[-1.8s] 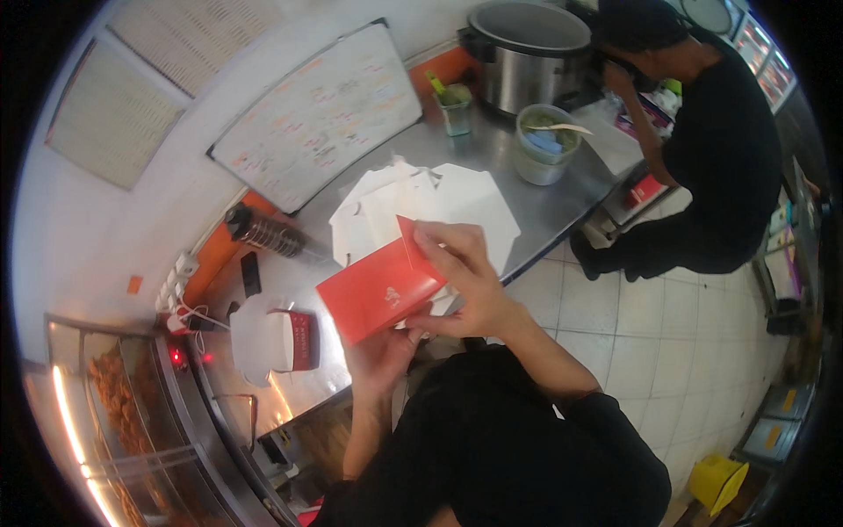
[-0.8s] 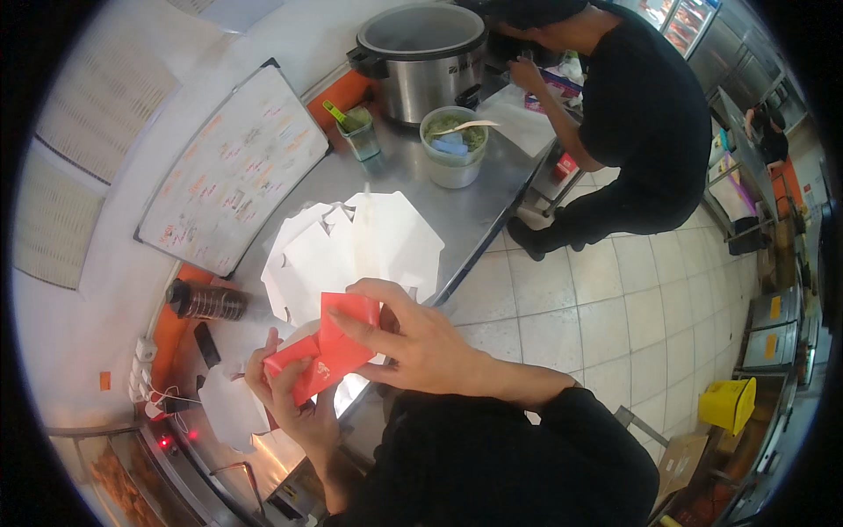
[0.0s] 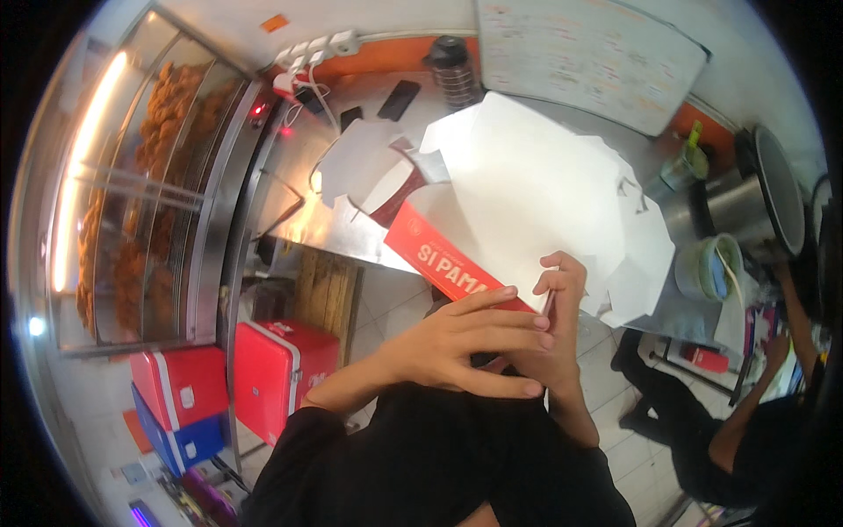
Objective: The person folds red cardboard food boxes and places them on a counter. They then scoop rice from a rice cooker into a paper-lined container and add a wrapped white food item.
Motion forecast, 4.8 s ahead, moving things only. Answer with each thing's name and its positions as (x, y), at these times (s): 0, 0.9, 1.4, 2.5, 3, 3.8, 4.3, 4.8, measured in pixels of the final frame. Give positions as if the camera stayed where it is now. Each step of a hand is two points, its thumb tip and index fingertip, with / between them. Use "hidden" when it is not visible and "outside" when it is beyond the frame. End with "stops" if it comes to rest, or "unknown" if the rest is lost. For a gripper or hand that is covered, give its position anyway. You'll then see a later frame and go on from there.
red cardboard food box: (472, 253) (368, 178) (396, 165) hidden hidden hidden hidden hidden
left hand: (508, 363)/(533, 378) (364, 233)/(367, 207) (373, 219)/(374, 197) (788, 356)/(802, 329) (732, 375)/(724, 370) (708, 383)/(695, 387) (697, 386)/(679, 392) (694, 386)/(676, 386)
right hand: (490, 329)/(533, 280) (400, 210)/(399, 201) (404, 208)/(419, 189) (613, 413)/(617, 402) (689, 429)/(687, 425) (760, 397)/(757, 405) stops

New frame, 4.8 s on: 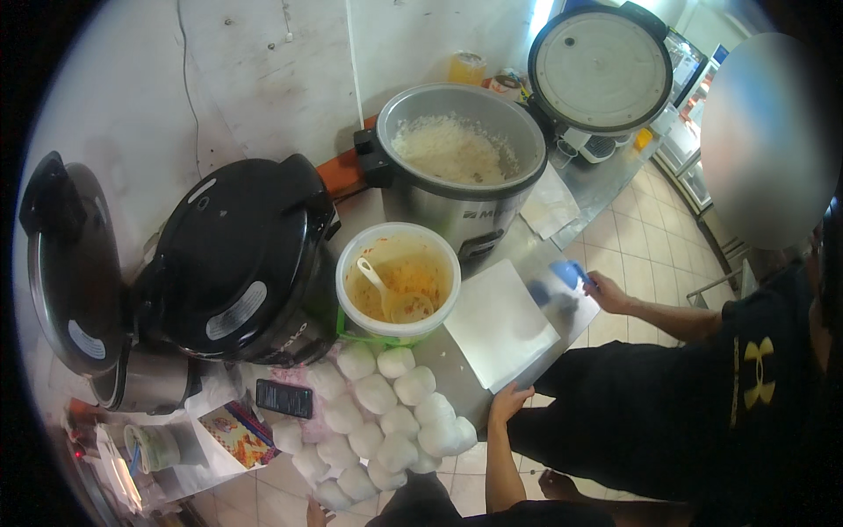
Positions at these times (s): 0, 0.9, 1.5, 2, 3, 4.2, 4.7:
left hand: (312, 493)/(315, 494) (317, 494)/(326, 491) outside outside (150, 499)/(146, 494) unknown
right hand: (515, 383)/(531, 385) (519, 370)/(537, 373) (524, 386)/(526, 381) (398, 496)/(404, 490) (146, 458)/(133, 436) unknown

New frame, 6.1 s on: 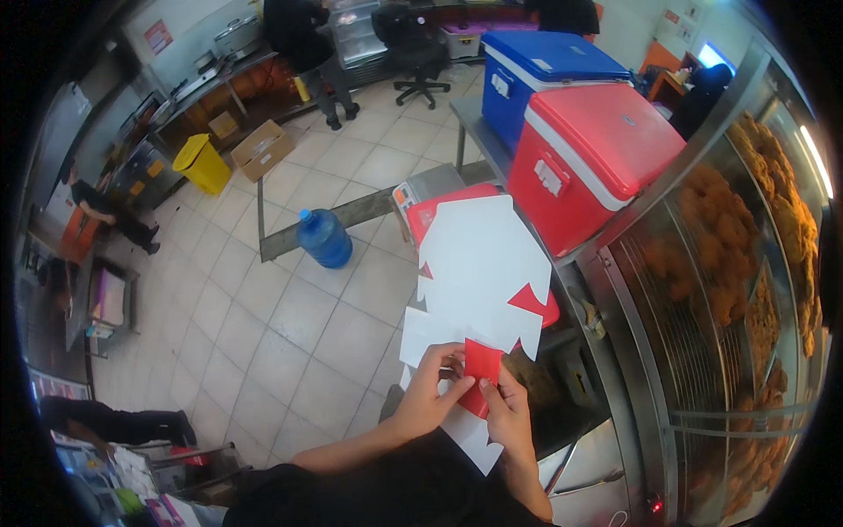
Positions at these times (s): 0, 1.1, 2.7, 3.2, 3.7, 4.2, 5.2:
red cardboard food box: (477, 316) (343, 425) (382, 405) (402, 464) (389, 458) (384, 457) (354, 438)
left hand: (473, 383)/(462, 343) (342, 401)/(350, 386) (373, 460)/(390, 430) (378, 481)/(385, 474) (381, 461)/(377, 458) (375, 453)/(370, 452) (374, 484)/(361, 445)
right hand: (480, 381)/(476, 353) (338, 479)/(324, 449) (435, 374)/(431, 374) (433, 435)/(433, 431) (397, 466)/(412, 462) (395, 462)/(402, 448) (364, 454)/(365, 446)

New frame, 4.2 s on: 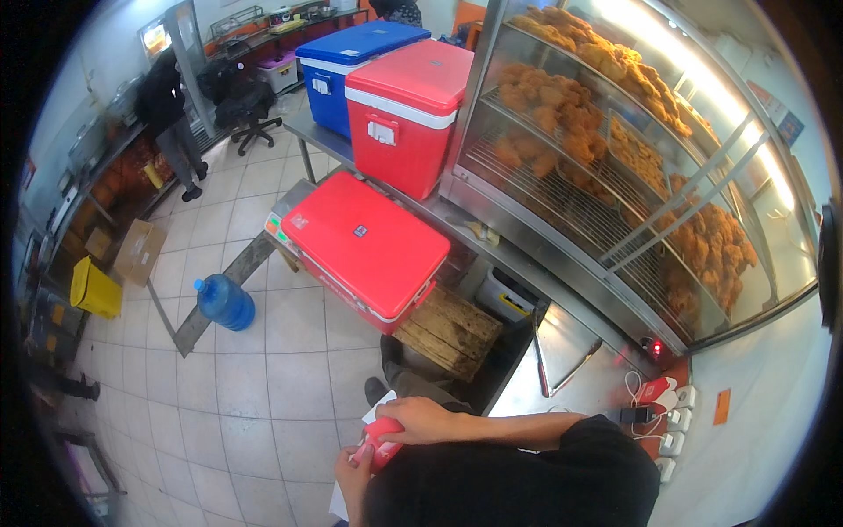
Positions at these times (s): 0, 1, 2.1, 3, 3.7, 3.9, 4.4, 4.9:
red cardboard food box: (375, 441) (330, 426) (376, 428) (340, 432) (318, 399) (329, 408) (325, 406) (307, 375)
left hand: (366, 445)/(363, 449) (380, 463)/(340, 427) (387, 480)/(376, 443) (366, 472)/(310, 435) (286, 429)/(319, 401) (287, 438)/(273, 411) (349, 429)/(321, 421) (332, 404)/(304, 394)
right hand: (385, 435)/(383, 420) (349, 435)/(347, 430) (364, 413)/(362, 403) (373, 389)/(370, 377) (347, 413)/(318, 376) (355, 421)/(323, 387) (357, 414)/(332, 377) (336, 394)/(312, 359)

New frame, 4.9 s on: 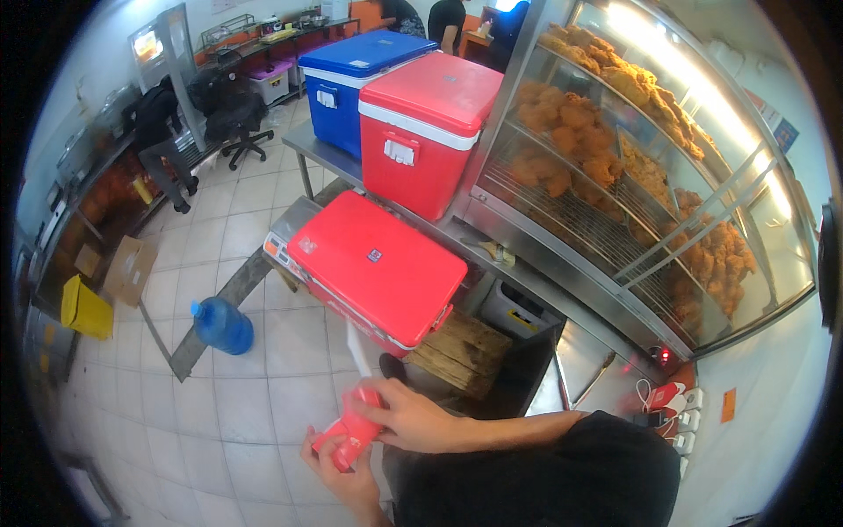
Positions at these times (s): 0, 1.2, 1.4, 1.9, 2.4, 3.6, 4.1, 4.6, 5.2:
red cardboard food box: (350, 424) (352, 235) (291, 250) (304, 324) (397, 432) outside stops
red cardboard food box: hidden hidden outside outside outside outside outside outside (440, 497)
left hand: (371, 445)/(341, 439) (310, 246)/(310, 221) (247, 256)/(275, 246) (270, 317)/(280, 299) (306, 419)/(351, 384) (425, 513)/(431, 509) outside outside outside/(423, 500)
right hand: (376, 436)/(350, 404) (364, 298)/(388, 265) (293, 313)/(317, 275) (280, 371)/(319, 353) (367, 498)/(374, 491) outside unknown

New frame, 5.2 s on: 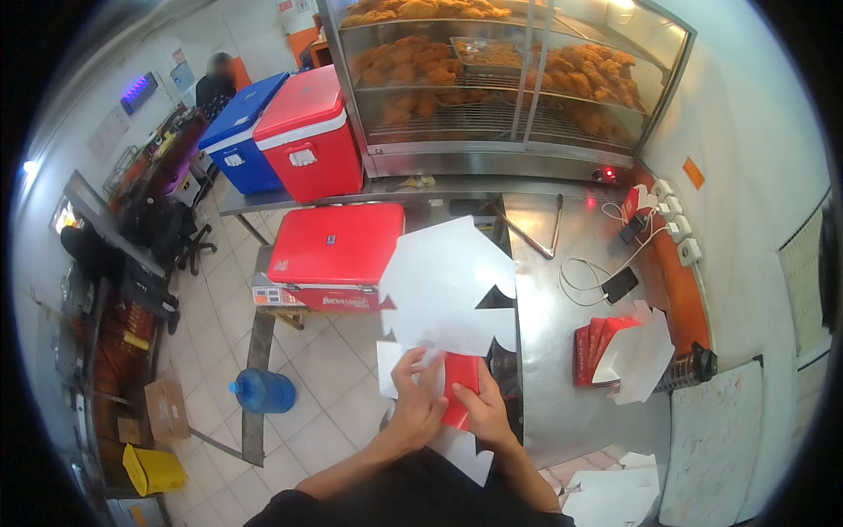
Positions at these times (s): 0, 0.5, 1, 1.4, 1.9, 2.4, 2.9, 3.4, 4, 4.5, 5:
red cardboard food box: (445, 336) (458, 347) (410, 352) (343, 342) (251, 254) (261, 294) (258, 300) (252, 295) (243, 300) (228, 258) (225, 255)
left hand: (452, 395)/(440, 352) (450, 362)/(451, 333) (410, 352)/(423, 339) (326, 329)/(353, 321) (283, 280)/(297, 264) (259, 305)/(270, 304) (262, 307)/(267, 313) (260, 297)/(265, 305) (249, 300)/(257, 302) (211, 281)/(206, 255) (233, 298)/(231, 270)
right hand: (452, 386)/(456, 350) (453, 392)/(483, 329) (414, 422)/(422, 371) (375, 393)/(358, 365) (310, 254)/(303, 245) (318, 254)/(324, 270) (269, 300)/(278, 291) (268, 288)/(280, 282) (254, 301)/(260, 293) (237, 266)/(243, 271) (242, 257)/(247, 254)

